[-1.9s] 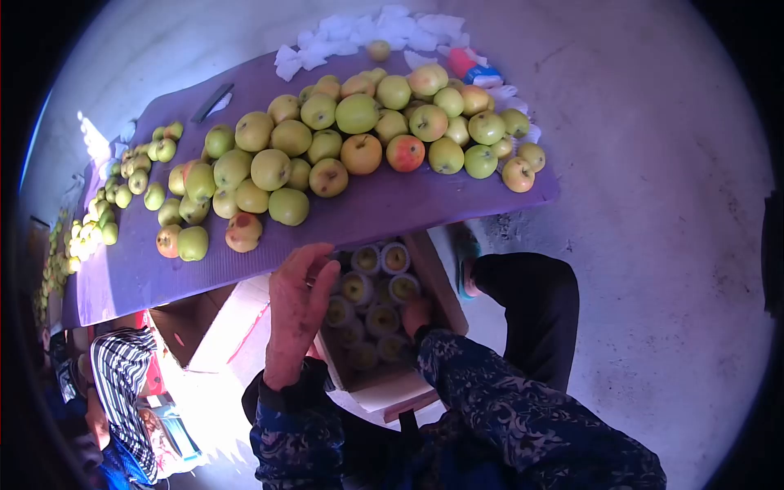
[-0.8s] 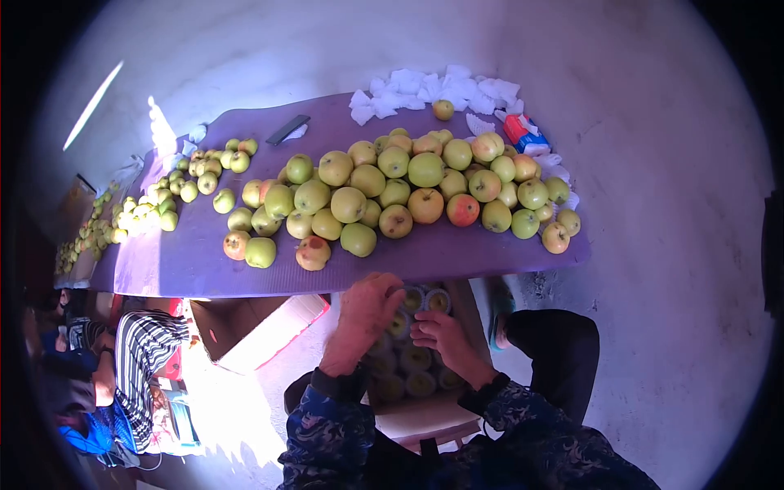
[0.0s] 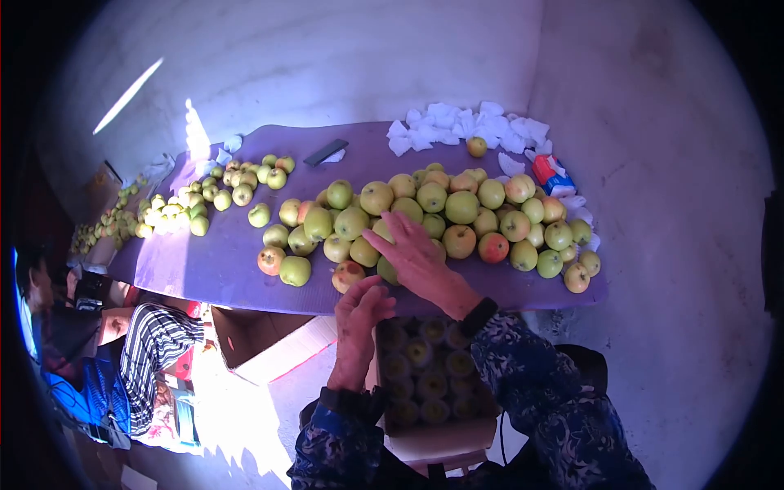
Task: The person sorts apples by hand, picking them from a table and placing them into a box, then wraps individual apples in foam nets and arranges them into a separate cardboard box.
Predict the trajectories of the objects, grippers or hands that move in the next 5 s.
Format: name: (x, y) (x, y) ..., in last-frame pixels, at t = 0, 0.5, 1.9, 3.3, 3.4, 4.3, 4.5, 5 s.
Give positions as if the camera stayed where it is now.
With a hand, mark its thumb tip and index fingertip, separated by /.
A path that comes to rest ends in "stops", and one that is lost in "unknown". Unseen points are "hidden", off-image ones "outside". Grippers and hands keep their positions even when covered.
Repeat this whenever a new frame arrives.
yellow-green apple: (385, 232) (403, 226) hidden hidden hidden hidden hidden hidden
left hand: (376, 286)/(379, 277) (369, 288)/(374, 281) (411, 309)/(406, 290) (354, 427)/(353, 407) (323, 485)/(326, 462) outside outside outside
right hand: (396, 253)/(375, 229) (406, 244)/(396, 211) (409, 334)/(412, 292) (449, 275)/(446, 251) (423, 318)/(414, 293) (343, 452)/(332, 445) (334, 460)/(322, 453) (332, 460)/(320, 453)

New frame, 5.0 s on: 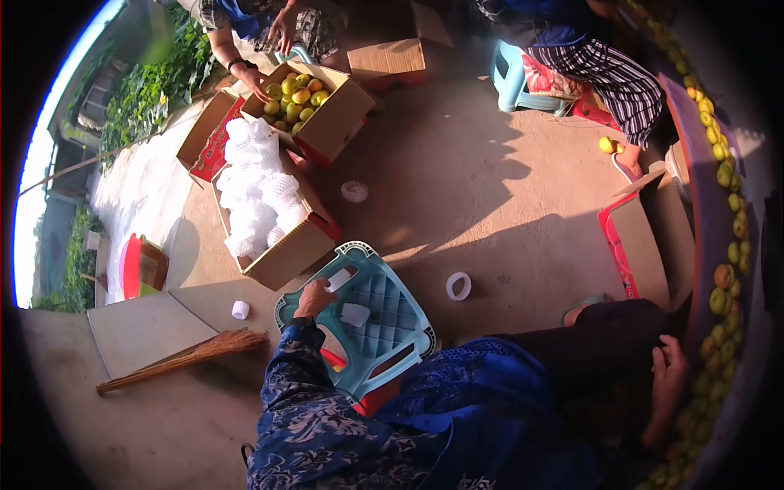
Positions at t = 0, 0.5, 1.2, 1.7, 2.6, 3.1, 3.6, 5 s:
teal plastic stool: (361, 321) (361, 321) (361, 321) (361, 321) (361, 321) (377, 316) (384, 312) (410, 148)
white foam net sleeve: (355, 315) (355, 315) (357, 313) (364, 335) hidden hidden hidden hidden
left hand: (337, 298)/(329, 285) (343, 303)/(337, 296) (372, 329)/(359, 300) (375, 330)/(369, 326) (373, 264)/(385, 249) (377, 258)/(376, 256) (358, 239)/(357, 238) (371, 212)/(372, 205)
right hand: (658, 351)/(662, 339) (667, 348)/(671, 335) (666, 336)/(670, 320) (662, 337)/(666, 322) (664, 339)/(669, 324) (656, 351)/(662, 336) (656, 359)/(663, 345) (655, 353)/(658, 340)

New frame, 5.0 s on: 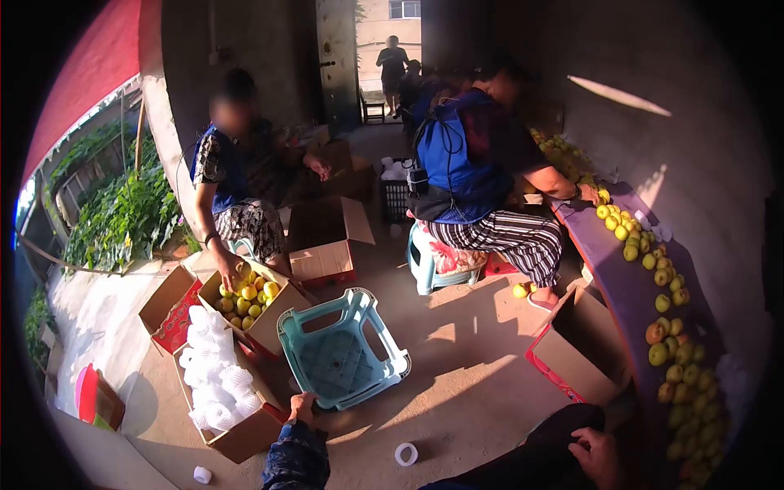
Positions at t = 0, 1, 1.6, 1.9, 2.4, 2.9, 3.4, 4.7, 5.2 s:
teal plastic stool: (341, 352) (319, 348) (151, 377) stops
white foam net sleeve: (405, 454) (405, 454) (405, 454) (407, 452) (415, 415) (549, 431) (582, 445) (567, 427) (550, 430)
left hand: (317, 402)/(317, 397) (328, 394)/(339, 397) (388, 459)/(385, 443) (408, 463)/(411, 450) (405, 418)/(413, 417) (522, 446)/(535, 429) (549, 446)/(554, 436) (263, 439)/(235, 420) (248, 425)/(241, 419)
right hand: (575, 445)/(577, 434) (568, 446)/(573, 433) (564, 451)/(565, 437) (558, 458)/(560, 443) (538, 447)/(542, 429) (560, 447)/(576, 419) (590, 448)/(604, 427) (575, 446)/(585, 416) (557, 451)/(562, 424)

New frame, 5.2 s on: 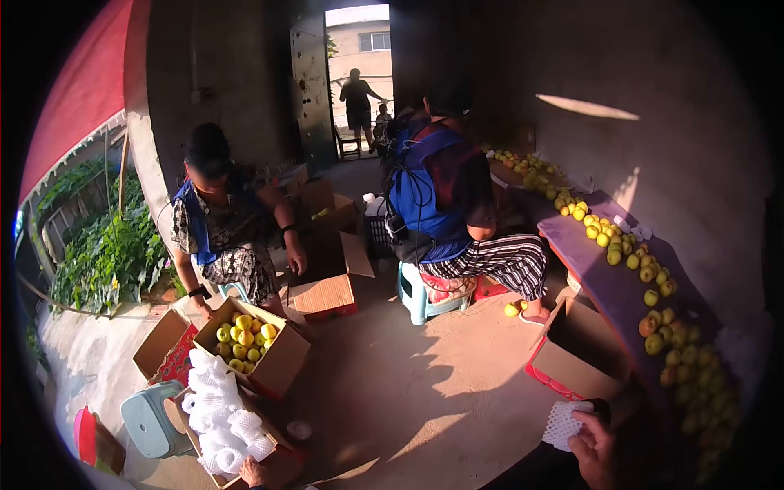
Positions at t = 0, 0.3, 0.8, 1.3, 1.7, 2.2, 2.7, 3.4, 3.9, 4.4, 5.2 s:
white foam net sleeve: (567, 425) (559, 439) (575, 445) (584, 453) (580, 454) (592, 455) (580, 448) (579, 459) (569, 455) (586, 448) (606, 439)
cardboard box of white foam nets: (227, 429) (231, 426) (244, 442) (349, 464) (367, 460) (373, 464) stops
left hand: (261, 467)/(253, 462) (266, 467)/(258, 462) (286, 478)/(282, 477) (432, 469)/(430, 471) (461, 472)/(454, 472) (415, 442)/(407, 412) (401, 469)/(391, 448) (327, 433)/(297, 406) (381, 463)/(356, 450) (360, 461)/(344, 443) (400, 458)/(378, 438)
right hand: (578, 441)/(578, 417) (564, 444)/(564, 424) (582, 441)/(581, 425) (593, 452)/(592, 433) (586, 454)/(586, 438) (600, 449)/(599, 434) (586, 445)/(584, 432) (590, 459)/(588, 435) (579, 455)/(576, 435) (591, 454)/(600, 420) (619, 452)/(623, 430)

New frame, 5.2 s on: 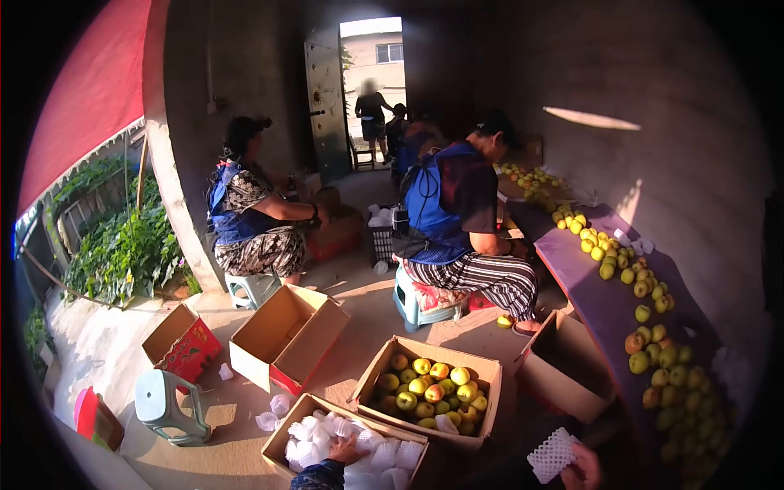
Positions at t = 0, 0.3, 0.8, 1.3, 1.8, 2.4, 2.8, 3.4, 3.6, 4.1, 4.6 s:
white foam net sleeve: (552, 454) (566, 459) (566, 457) (551, 458) (564, 460) (556, 467) (557, 473) (553, 483) (556, 484) (558, 483) (563, 482)
left hand: (372, 452)/(355, 432) (364, 449)/(350, 432) (390, 453)/(401, 431) (423, 457)/(425, 440) (398, 482)/(403, 464) (402, 468)/(401, 446) (377, 480)/(365, 456) (390, 481)/(390, 463) outside/(394, 489) outside/(396, 482) outside/(394, 485)
right hand: (565, 471)/(573, 448) (582, 466)/(582, 452) (581, 467)/(584, 451) (568, 468)/(568, 452) (575, 465)/(577, 452) (581, 469)/(586, 455) (581, 472)/(587, 455) (574, 481)/(575, 467) stops

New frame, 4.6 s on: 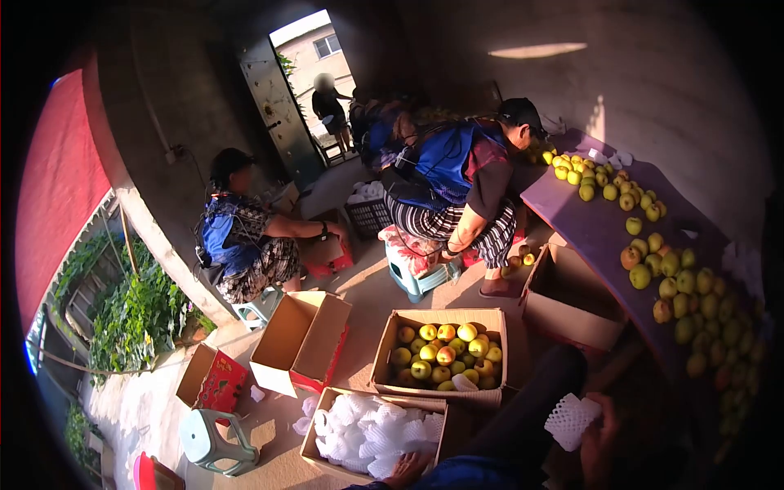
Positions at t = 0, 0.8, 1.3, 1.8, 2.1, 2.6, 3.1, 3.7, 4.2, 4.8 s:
white foam net sleeve: (571, 421) (571, 416) (573, 422) (534, 431) (449, 484) (574, 416) (534, 436) (550, 445) (562, 450) (599, 441)
left hand: (423, 469)/(429, 455) (422, 465)/(411, 441) (420, 469)/(412, 447) (414, 471)/(414, 458) (427, 449)/(425, 434) (343, 415)/(339, 409) (406, 446)/(398, 428) (427, 444)/(424, 431) (452, 421)/(450, 411) (601, 454)/(609, 418)
right hand: (588, 422)/(588, 400) (585, 429)/(589, 398) (585, 430)/(592, 408) (557, 421)/(554, 403) outside (607, 405)/(599, 383) (553, 426)/(555, 414) (567, 436)/(571, 426) (577, 442)/(585, 439) (607, 436)/(616, 435)

